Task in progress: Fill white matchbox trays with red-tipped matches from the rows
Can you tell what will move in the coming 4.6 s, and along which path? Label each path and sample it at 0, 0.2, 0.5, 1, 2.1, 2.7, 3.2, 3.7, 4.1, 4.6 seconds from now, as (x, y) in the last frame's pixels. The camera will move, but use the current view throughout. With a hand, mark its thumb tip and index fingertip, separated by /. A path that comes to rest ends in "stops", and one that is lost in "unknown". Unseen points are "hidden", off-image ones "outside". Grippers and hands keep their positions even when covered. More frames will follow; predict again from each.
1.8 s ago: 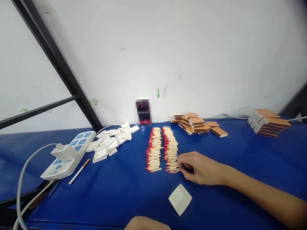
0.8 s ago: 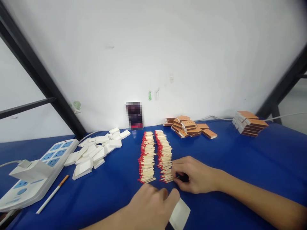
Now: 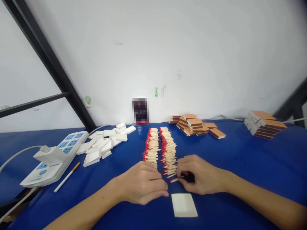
left hand: (168, 192)/(162, 191) (160, 185)/(152, 194) (160, 189)/(156, 199) (164, 178)/(158, 184) (169, 182)/(165, 179) (167, 179)/(165, 180) (166, 176)/(165, 177) (166, 177)/(164, 177) (166, 174)/(166, 175) (162, 177)/(165, 174)
right hand: (184, 181)/(183, 183) (184, 181)/(182, 184) (180, 181)/(178, 182) (181, 187)/(172, 185) (176, 180)/(177, 184) (177, 176)/(182, 184) (177, 176)/(183, 185) (178, 178)/(185, 188) (178, 177)/(184, 186) (178, 175)/(180, 182)

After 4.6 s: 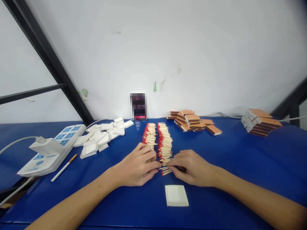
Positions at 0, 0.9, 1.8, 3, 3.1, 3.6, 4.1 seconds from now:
right hand: (172, 168)/(174, 175) (172, 168)/(170, 173) (171, 168)/(167, 174) (170, 169)/(168, 173) (170, 170)/(168, 174) (169, 173)/(167, 172) (169, 174)/(168, 175)

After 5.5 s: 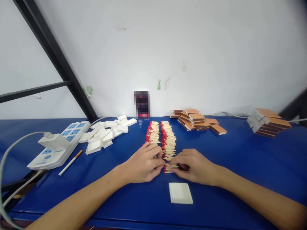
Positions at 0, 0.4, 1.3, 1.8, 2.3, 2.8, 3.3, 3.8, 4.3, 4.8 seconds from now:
right hand: (172, 168)/(170, 169) (173, 166)/(171, 170) (172, 164)/(171, 166) (173, 161)/(170, 164) (175, 160)/(172, 166) (177, 161)/(175, 166) (180, 162)/(180, 166) (180, 165)/(178, 165) (175, 169)/(175, 168) (173, 174)/(172, 169)

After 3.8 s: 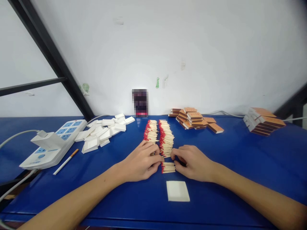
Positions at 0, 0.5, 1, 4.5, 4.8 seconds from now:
left hand: (159, 162)/(163, 163) (161, 163)/(164, 162) (163, 166)/(164, 163) (164, 215)/outside (165, 159)/(161, 166)
right hand: (178, 163)/(175, 164) (172, 167)/(172, 166) (171, 172)/(170, 168) (171, 173)/(169, 165) (171, 171)/(169, 168)

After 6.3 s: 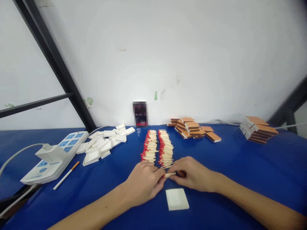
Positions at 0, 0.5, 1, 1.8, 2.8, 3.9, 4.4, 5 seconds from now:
small bunch of red-tipped matches: (170, 174) (170, 174) (170, 173) (170, 174) (170, 175) (175, 193) stops
left hand: (165, 177)/(162, 178) (162, 175)/(162, 177) (163, 175)/(163, 176) (166, 176)/(162, 176) (164, 175)/(163, 177) (173, 196)/(169, 194) (172, 198)/(169, 194) (165, 179)/(165, 179)
right hand: (171, 177)/(169, 179) (171, 176)/(174, 180) (171, 176)/(172, 178) (173, 176)/(175, 180) (173, 176)/(175, 179) (184, 201)/(185, 200) (182, 200)/(184, 200) (181, 195)/(184, 196)

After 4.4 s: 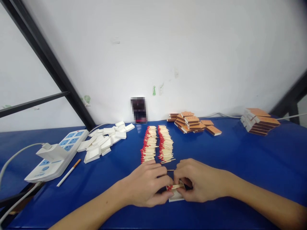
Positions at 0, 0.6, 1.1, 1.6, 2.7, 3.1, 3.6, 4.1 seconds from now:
white matchbox tray: (177, 193) (175, 188) (173, 186) (172, 185) (171, 183) (170, 175) (171, 173) (168, 170)
small bunch of red-tipped matches: (175, 187) (174, 186) (173, 186) (172, 184) (171, 184) (170, 176) (171, 173) (168, 171)
left hand: (172, 191)/(169, 188) (165, 174)/(164, 174) (163, 171)/(161, 172) (165, 171)/(165, 173) (171, 191)/(162, 187) (169, 181)/(162, 181) (172, 179)/(162, 178) (170, 177)/(161, 175)
right hand: (182, 193)/(184, 192) (180, 188)/(184, 189) (181, 189)/(181, 188) (179, 175)/(185, 181) (178, 184)/(182, 187) (174, 175)/(175, 179) (170, 170)/(170, 172) (173, 166)/(170, 169)

